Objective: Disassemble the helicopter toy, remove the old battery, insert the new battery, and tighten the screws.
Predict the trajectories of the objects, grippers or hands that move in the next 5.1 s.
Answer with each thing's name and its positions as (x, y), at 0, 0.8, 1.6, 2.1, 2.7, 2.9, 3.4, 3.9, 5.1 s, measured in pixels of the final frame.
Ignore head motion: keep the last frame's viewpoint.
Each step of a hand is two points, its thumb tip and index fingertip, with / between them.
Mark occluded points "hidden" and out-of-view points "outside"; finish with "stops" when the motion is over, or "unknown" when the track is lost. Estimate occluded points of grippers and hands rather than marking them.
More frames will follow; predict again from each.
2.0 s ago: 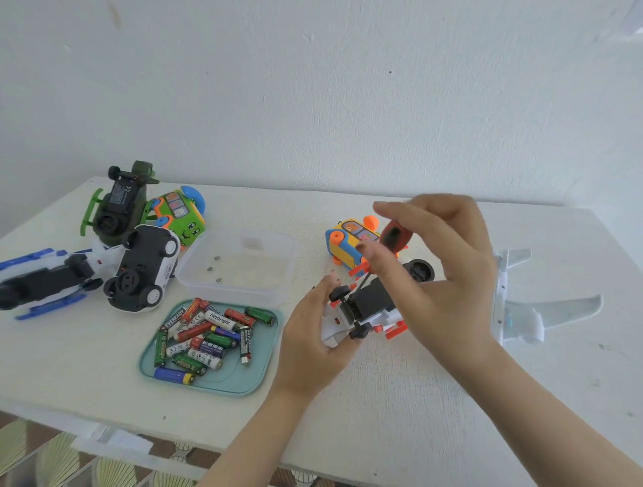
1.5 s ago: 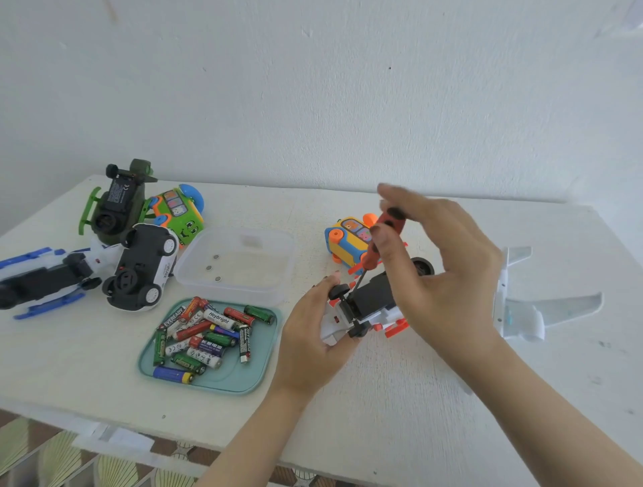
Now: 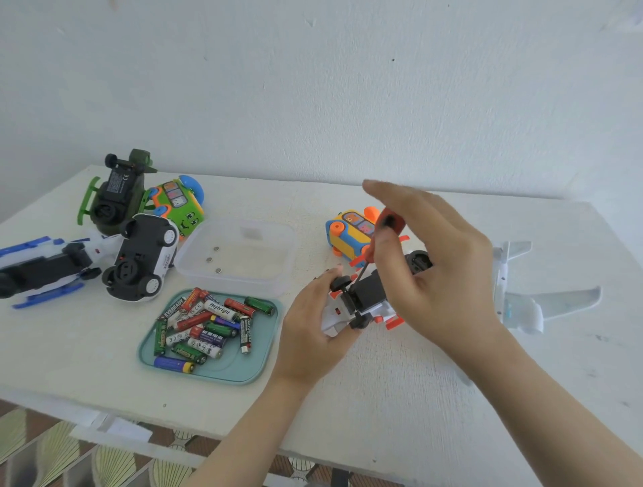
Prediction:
white toy helicopter with red skids: (371, 290) (374, 290) (378, 289) (381, 289) (382, 288) (382, 287) (378, 281) (382, 286) (245, 211)
red-handled screwdriver: (376, 246) (385, 238) (413, 267) (420, 326) (418, 339) (415, 345) (413, 356) (468, 279) (309, 195)
green battery: hidden hidden hidden hidden hidden hidden hidden (378, 293) (241, 219)
white Heybright battery: hidden hidden hidden hidden hidden hidden hidden (373, 282) (239, 206)
left hand: (364, 310)/(340, 270) (362, 312)/(339, 266) (365, 312)/(338, 263) (368, 315)/(341, 266) (366, 314)/(339, 267) (364, 314)/(337, 266) (363, 313)/(333, 265) (364, 304)/(346, 288) (217, 232)/(202, 204)
right hand: (381, 218)/(372, 185) (379, 215)/(383, 196) (399, 267)/(419, 257) (407, 328)/(418, 337) (409, 341)/(418, 320) (404, 338)/(414, 330) (403, 354)/(418, 354) (462, 289)/(469, 293) (315, 212)/(310, 211)

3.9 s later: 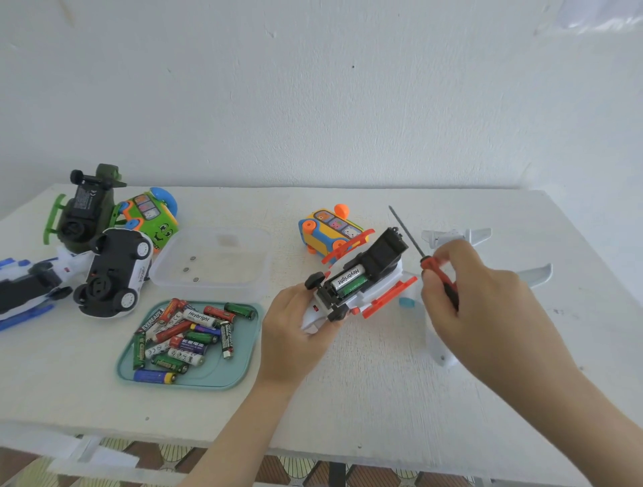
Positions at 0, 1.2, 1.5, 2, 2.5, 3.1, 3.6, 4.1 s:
white toy helicopter with red skids: (356, 279) (216, 215) (161, 200) (156, 193) (168, 196) (182, 200) stops
red-handled screwdriver: (429, 263) (274, 195) (226, 212) (210, 215) (202, 224) (197, 241) (198, 238) (181, 247)
green battery: (353, 286) (211, 222) (154, 207) (151, 202) (168, 206) (183, 210) (186, 206) (184, 204)
white Heybright battery: (348, 276) (199, 206) (139, 194) (133, 190) (141, 192) (155, 196) (160, 192) (161, 191)
left hand: (339, 297)/(322, 285) (188, 237)/(172, 211) (137, 217)/(124, 200) (134, 218)/(119, 193) (151, 218)/(138, 198) (162, 221)/(152, 201) (162, 214)/(157, 199) (157, 214)/(155, 204)
right hand: (423, 273)/(431, 276) (282, 210)/(276, 210) (233, 220)/(222, 218) (212, 217)/(208, 218) (209, 227)/(191, 230) (202, 244)/(186, 246) (200, 238)/(193, 241) (174, 246)/(184, 251)

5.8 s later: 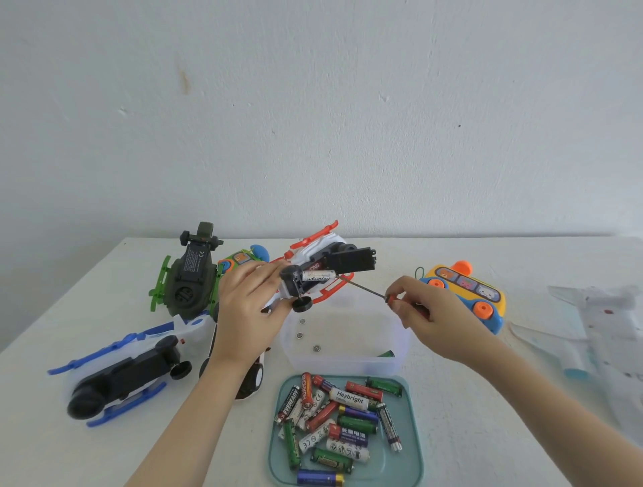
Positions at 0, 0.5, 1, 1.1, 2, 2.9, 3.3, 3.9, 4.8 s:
white toy helicopter with red skids: (316, 267) (323, 270) (333, 265) (330, 265) (329, 270) (310, 260) (297, 266) (179, 366) (174, 468)
red-handled screwdriver: (392, 300) (407, 301) (379, 312) (373, 316) (380, 328) (438, 359) (438, 374) (392, 390) (392, 390)
white Heybright battery: (318, 275) (381, 345) stops
red battery: hidden hidden (324, 270) (323, 270) (338, 277) (304, 335) (304, 335) (304, 335) hidden
white Heybright battery: (349, 398) (349, 398) (349, 398) (349, 398) (349, 398) (349, 398) (349, 398) (344, 394) (273, 359)
left hand: (286, 284)/(285, 265) (286, 284)/(293, 269) (297, 288)/(292, 265) (297, 286)/(291, 264) (296, 285)/(296, 271) (294, 281)/(275, 270) (283, 292)/(266, 285) (171, 421)/(137, 399) outside/(145, 454)
right hand: (393, 301)/(387, 305) (405, 297)/(401, 300) (371, 310)/(367, 312) (364, 312)/(362, 315) (370, 320)/(383, 328) (435, 351)/(446, 361) (416, 347)/(431, 351) (325, 385)/(326, 367) (267, 353)/(260, 346)

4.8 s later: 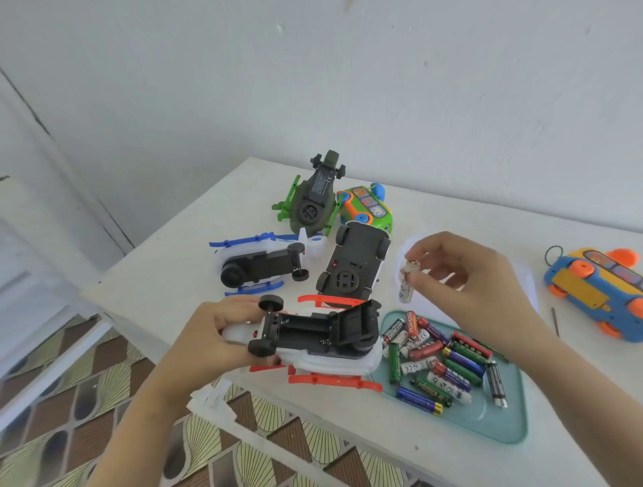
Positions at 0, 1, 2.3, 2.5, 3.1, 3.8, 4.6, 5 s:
white toy helicopter with red skids: (316, 339) (320, 317) (325, 330) (324, 332) (319, 331) (321, 334) (325, 336) (330, 331)
white Heybright battery: (408, 282) (328, 297) (306, 311) (310, 318) (309, 318) (312, 321) (313, 325) (315, 316)
left hand: (285, 370)/(291, 322) (313, 331)/(315, 264) (300, 327)/(314, 247) (301, 328)/(315, 248) (298, 327)/(309, 245) (298, 328)/(309, 246) (304, 330)/(317, 241) (306, 324)/(323, 238)
right hand: (407, 274)/(408, 264) (331, 296)/(328, 290) (301, 300)/(294, 302) (297, 299)/(283, 306) (343, 283)/(293, 310) (339, 300)/(287, 309) (326, 298)/(282, 316) (343, 313)/(350, 329)

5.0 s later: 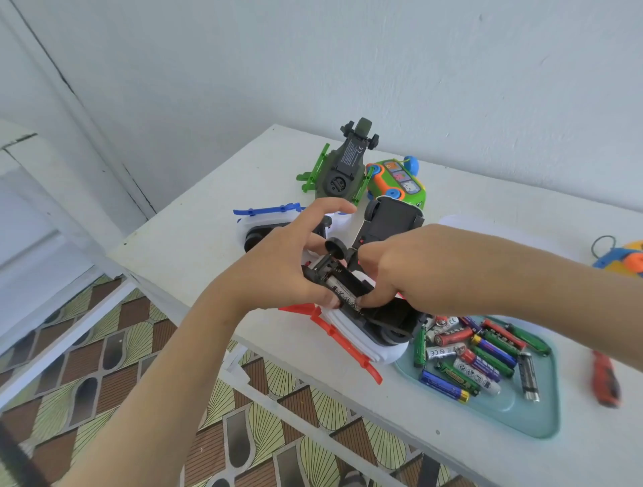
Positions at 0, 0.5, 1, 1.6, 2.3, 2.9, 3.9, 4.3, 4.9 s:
blue battery with yellow end: (444, 386) (444, 386) (446, 384) (442, 269) (365, 272) (356, 277) (349, 292) (348, 295) (347, 300)
left hand: (335, 300)/(359, 210) (335, 295)/(361, 212) (335, 296)/(356, 223) (336, 302)/(356, 226) (339, 304)/(355, 226) (337, 303)/(352, 225) stops
right hand: (372, 291)/(380, 309) (449, 248)/(413, 263) (429, 386)/(423, 364) (442, 269)/(417, 265) (358, 268)/(355, 254) (351, 266)/(345, 254) (343, 280)/(337, 292) (354, 291)/(355, 310) (342, 289)/(338, 291)

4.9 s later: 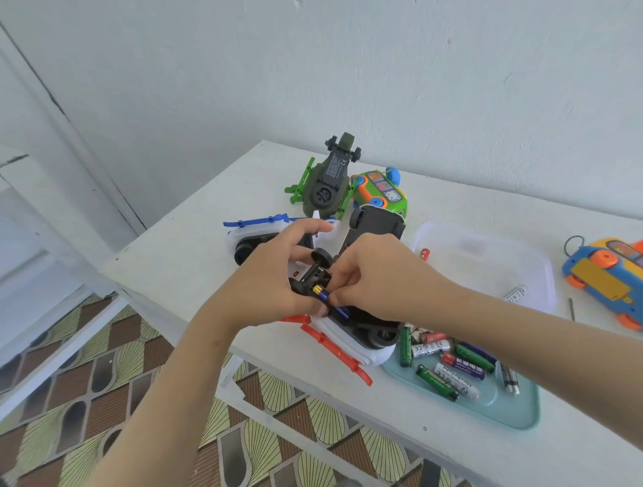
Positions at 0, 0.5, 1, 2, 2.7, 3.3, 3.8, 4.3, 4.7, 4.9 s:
white toy helicopter with red skids: (344, 316) (339, 308) (344, 301) (343, 304) (341, 302) (343, 304) (336, 302) (336, 300) (332, 261) (368, 238)
blue battery with yellow end: (331, 302) (323, 296) (330, 292) (328, 293) (326, 291) (328, 293) (319, 291) hidden hidden hidden
green battery: (406, 346) (406, 346) (410, 343) (343, 275) (336, 280) (335, 280) (325, 278) hidden hidden hidden
left hand: (321, 313)/(335, 228) (316, 309)/(328, 235) (324, 305)/(336, 235) (321, 305)/(333, 233) (321, 303)/(334, 231) (319, 305)/(333, 235) (315, 304)/(324, 235) (320, 304)/(326, 232) (306, 272)/(302, 186) (333, 252)/(332, 154)
right hand: (326, 293)/(323, 294) (414, 248)/(420, 262) (393, 336)/(403, 315) (347, 285)/(356, 271) (334, 292)/(362, 290) (338, 293)/(362, 280) (345, 284)/(346, 280) (321, 266)/(350, 275) (399, 232)/(415, 250) (469, 233)/(484, 253)

